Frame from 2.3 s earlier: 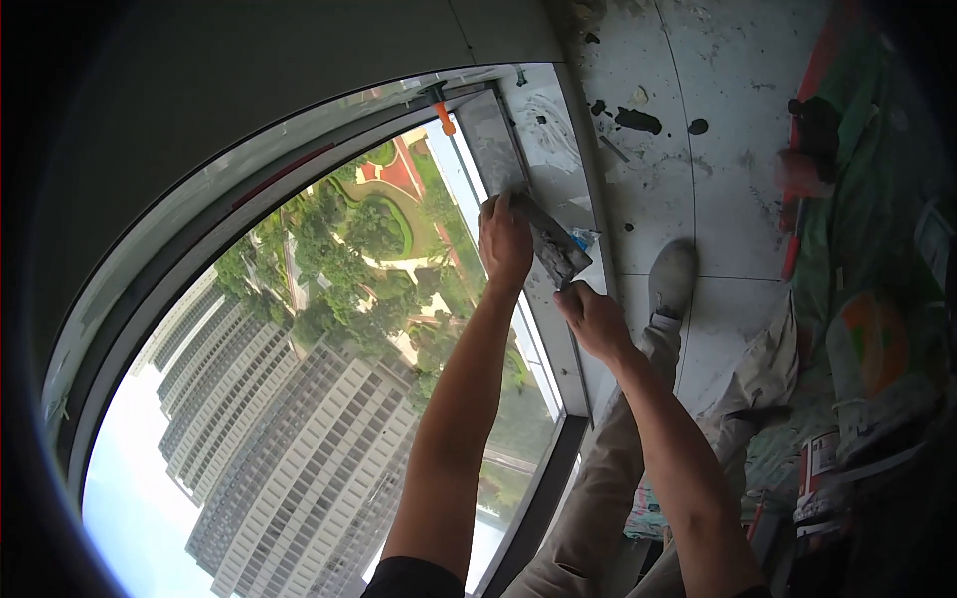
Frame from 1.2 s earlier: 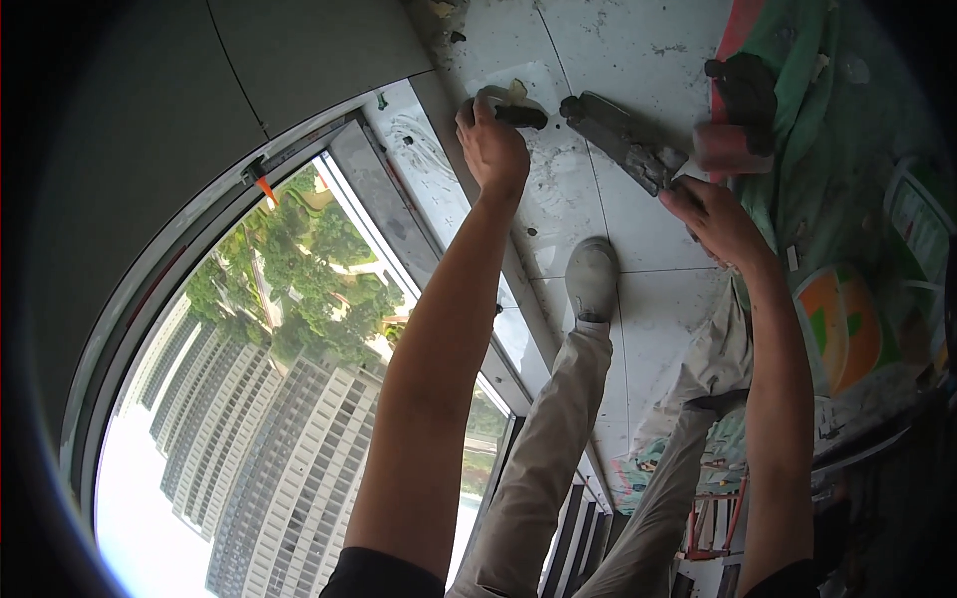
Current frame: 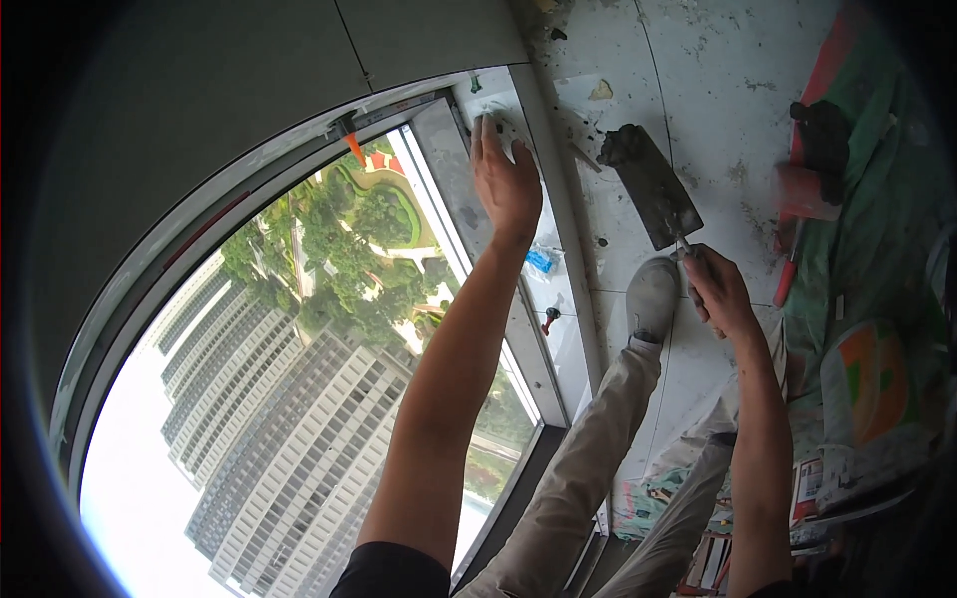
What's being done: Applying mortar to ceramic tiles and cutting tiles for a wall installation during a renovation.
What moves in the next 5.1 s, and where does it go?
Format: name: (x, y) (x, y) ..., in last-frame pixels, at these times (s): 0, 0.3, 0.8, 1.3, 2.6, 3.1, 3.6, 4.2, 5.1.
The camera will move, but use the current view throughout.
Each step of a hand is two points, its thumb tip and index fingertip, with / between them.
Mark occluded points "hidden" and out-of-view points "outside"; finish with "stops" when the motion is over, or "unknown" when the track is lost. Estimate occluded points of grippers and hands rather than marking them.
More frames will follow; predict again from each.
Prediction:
metal trowel with wooden handle: (656, 191) (673, 197) (692, 219) (738, 286) (758, 541) (783, 528) (771, 582) (781, 585) (791, 545)
red rubber mallet: (806, 197) (806, 197) (806, 197) (806, 197) (807, 421) (803, 562) (807, 568) (810, 559) (811, 554)
left hand: (517, 145)/(492, 118) (616, 177)/(594, 142) (681, 259)/(679, 203) (809, 155)/(801, 112) (737, 427)/(710, 412) (763, 571)/(771, 565) (788, 571)/(797, 568) (795, 561)/(805, 560) (791, 553)/(801, 550)
right hand: (687, 258)/(690, 279) (694, 257)/(699, 279) (702, 288)/(707, 309) (734, 361)/(726, 364) (713, 585)/(724, 569) (757, 533)/(761, 533) outside/(750, 597) outside/(760, 597) (765, 561)/(766, 556)

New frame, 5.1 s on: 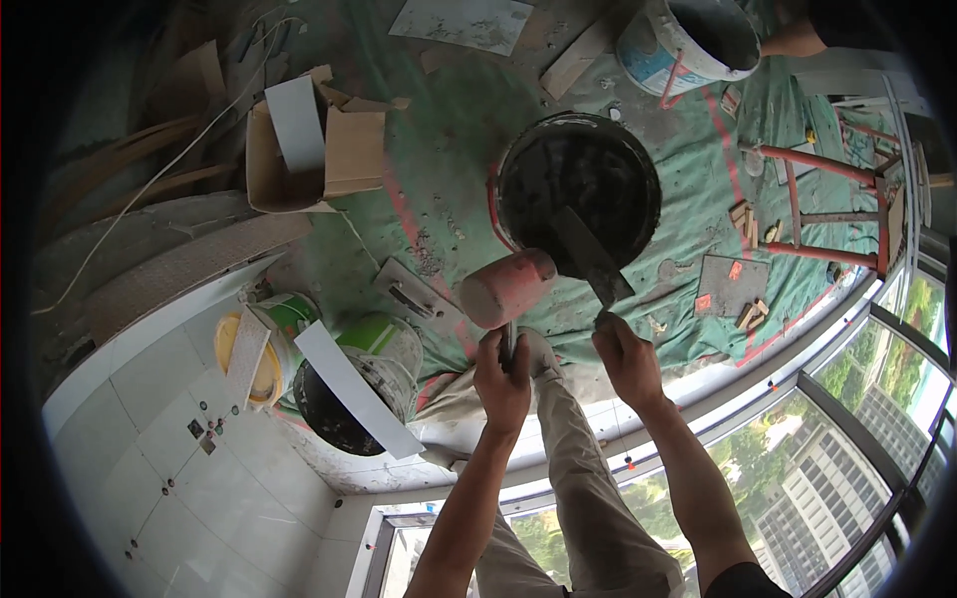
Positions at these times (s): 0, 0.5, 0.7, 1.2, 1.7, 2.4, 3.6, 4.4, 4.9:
metal trowel with wooden handle: (592, 257) (632, 352) (598, 373) (499, 436) (361, 431) stops
red rubber mallet: (507, 292) (466, 341) (469, 335) (435, 390) stops
left hand: (526, 337)/(508, 328) (485, 361)/(477, 360) (495, 355)/(487, 353) (462, 448)/(458, 439) (340, 432)/(341, 429) (339, 428)/(340, 425) (327, 428)/(332, 425) (326, 421)/(327, 414) (317, 431)/(318, 420)
right hand: (604, 335)/(608, 326) (654, 393)/(648, 412) (627, 412)/(633, 419) (520, 467)/(528, 459) (378, 446)/(388, 441) (375, 443)/(385, 441) (379, 442)/(387, 438) (380, 434)/(389, 430) (376, 437)/(391, 439)

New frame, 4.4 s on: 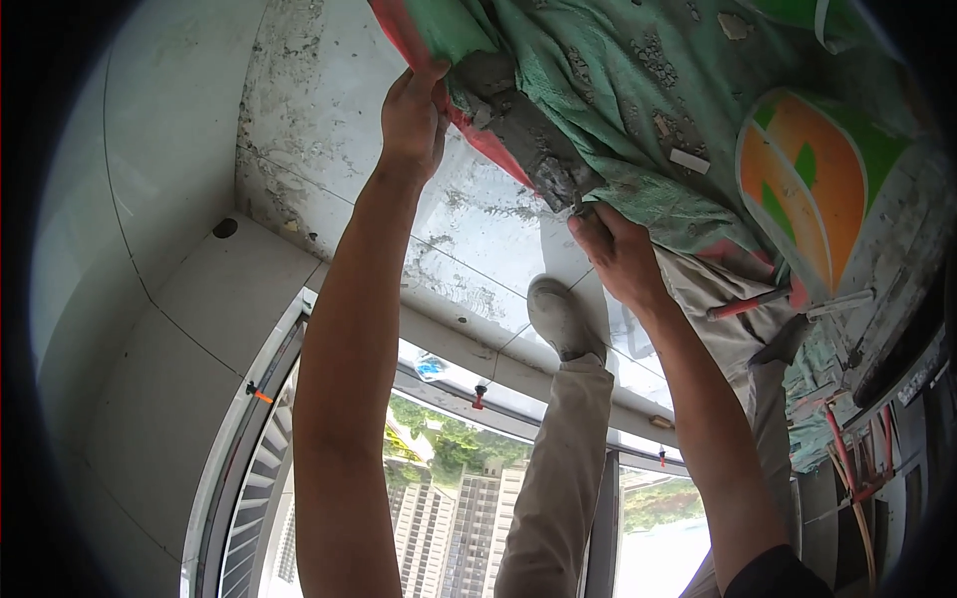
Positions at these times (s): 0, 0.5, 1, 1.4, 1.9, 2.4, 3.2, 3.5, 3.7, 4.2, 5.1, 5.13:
metal trowel with wooden handle: (540, 151) (526, 156) (522, 179) (538, 139) (538, 111) (517, 102) (517, 81) (526, 70) (580, 71) (767, 570) (908, 394) (905, 389)
long white ceramic tile: (923, 339) (923, 339) (923, 339) (923, 339) (923, 339) (923, 339) (923, 339) (923, 339) (923, 339) (923, 339) (923, 339) (932, 317)
left hand: (440, 61)/(452, 52) (401, 55)/(424, 38) (390, 66)/(411, 51) (380, 68)/(405, 49) (440, 51)/(464, 41) (476, 89)/(463, 46) (425, 74)/(417, 65) (404, 89)/(403, 79) (407, 153)/(388, 136) (518, 429)/(508, 414) (831, 447)/(841, 432) (861, 418)/(883, 396)
right hand: (571, 222)/(590, 232) (566, 222)/(572, 249) (587, 232)/(585, 265) (526, 231)/(540, 228) (545, 179)/(531, 205) (550, 156)/(540, 192) (555, 130)/(568, 172) (569, 129)/(580, 170) (614, 166)/(617, 198) (691, 564)/(681, 534) (877, 414)/(883, 407) (872, 411)/(878, 404)

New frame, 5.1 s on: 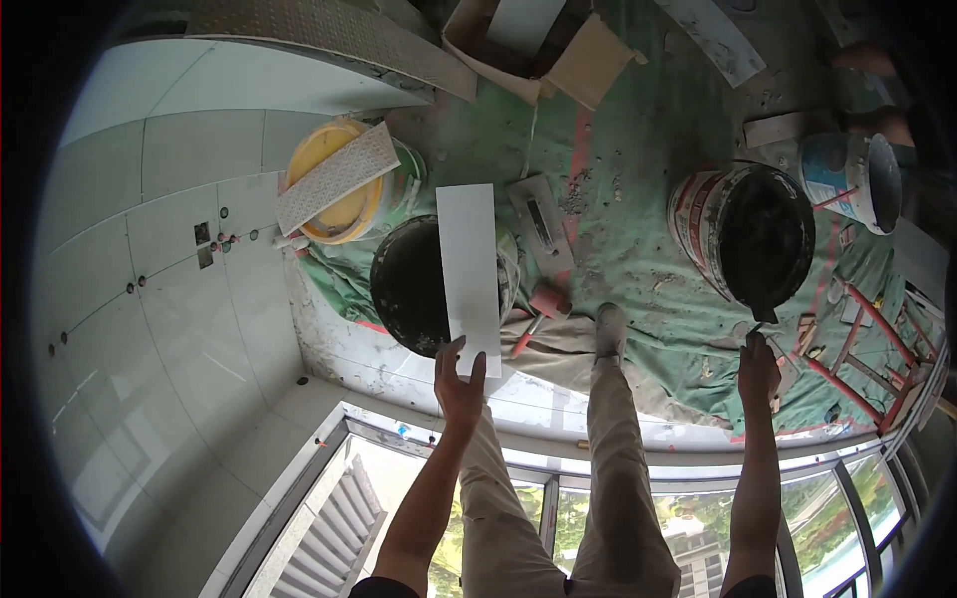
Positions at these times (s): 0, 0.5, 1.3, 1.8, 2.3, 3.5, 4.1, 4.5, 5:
long white ceramic tile: (470, 281) (479, 269) (576, 433) (373, 349) hidden hidden hidden hidden hidden
left hand: (493, 362)/(470, 343) (510, 304)/(452, 264) (584, 540)/(541, 415) (389, 412)/(385, 376) unknown
right hand: (751, 344)/(762, 331) (698, 449)/(707, 437) (797, 418)/(786, 412) (833, 331)/(828, 336) (881, 157)/(867, 160) unknown

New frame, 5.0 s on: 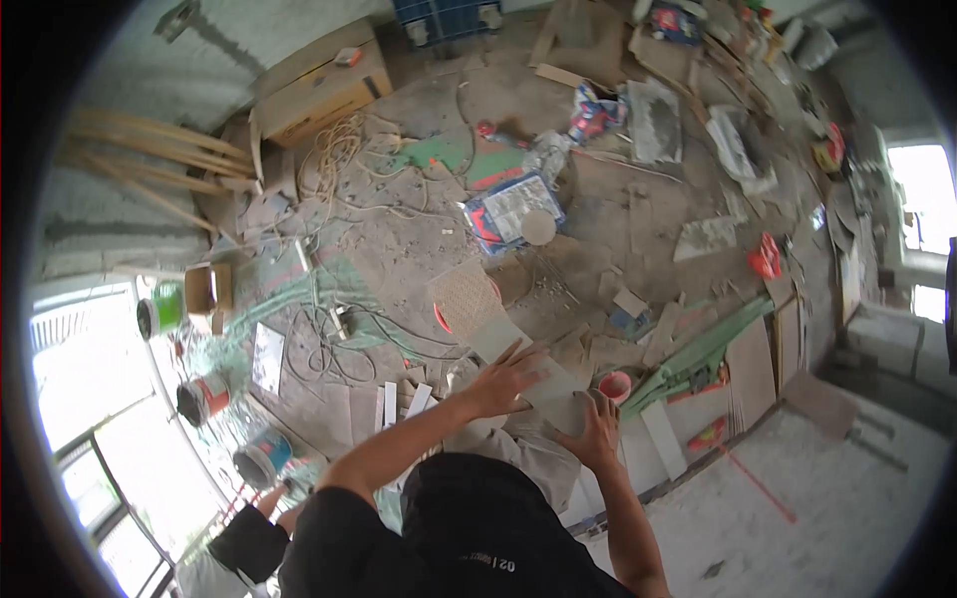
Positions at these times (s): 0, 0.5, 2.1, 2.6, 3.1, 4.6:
long white ceramic tile: (531, 371) (501, 289) (486, 297) (489, 291) (499, 291) hidden
blue handheld electric tile cutter: (630, 312) (630, 312) (630, 312) (630, 312) (616, 305) (506, 259)
left hand: (526, 405)/(546, 369) (482, 351)/(468, 339) (490, 313)/(476, 290) (490, 310)/(479, 286) (497, 303)/(491, 279) unknown
right hand: (560, 430)/(578, 391) (513, 327)/(527, 301) (677, 331)/(671, 335) (660, 313)/(655, 310) (638, 299)/(636, 299) (522, 236)/(520, 244)

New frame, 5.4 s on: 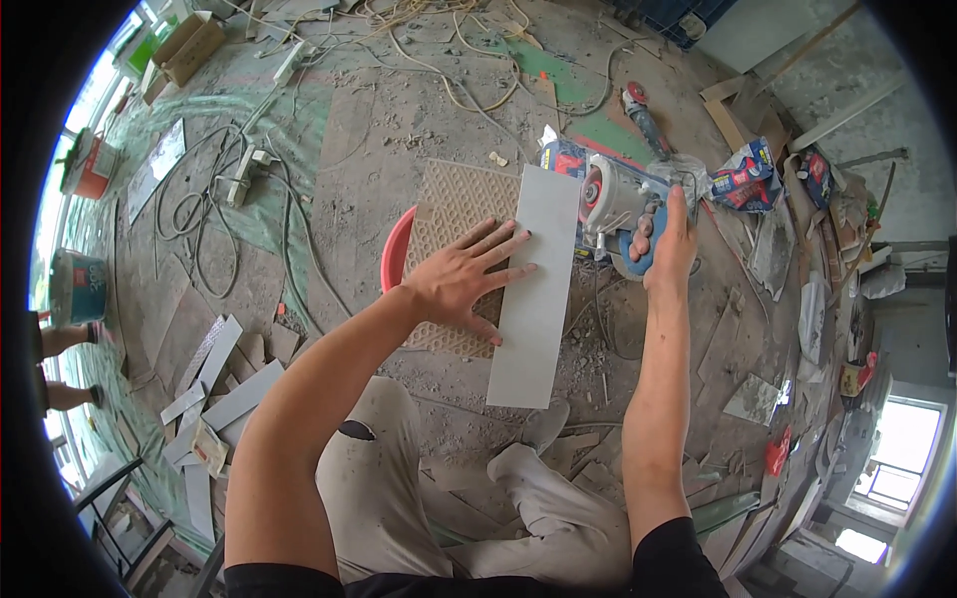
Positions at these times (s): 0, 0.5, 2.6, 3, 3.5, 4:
blue handheld electric tile cutter: (625, 211) (622, 204) (613, 232) (613, 239) (609, 252) (611, 247)
right hand: (680, 187)/(652, 208) (678, 182)/(652, 204) (677, 210)/(648, 229) (679, 218)/(649, 236) (672, 229)/(643, 246) (676, 225)/(648, 244)

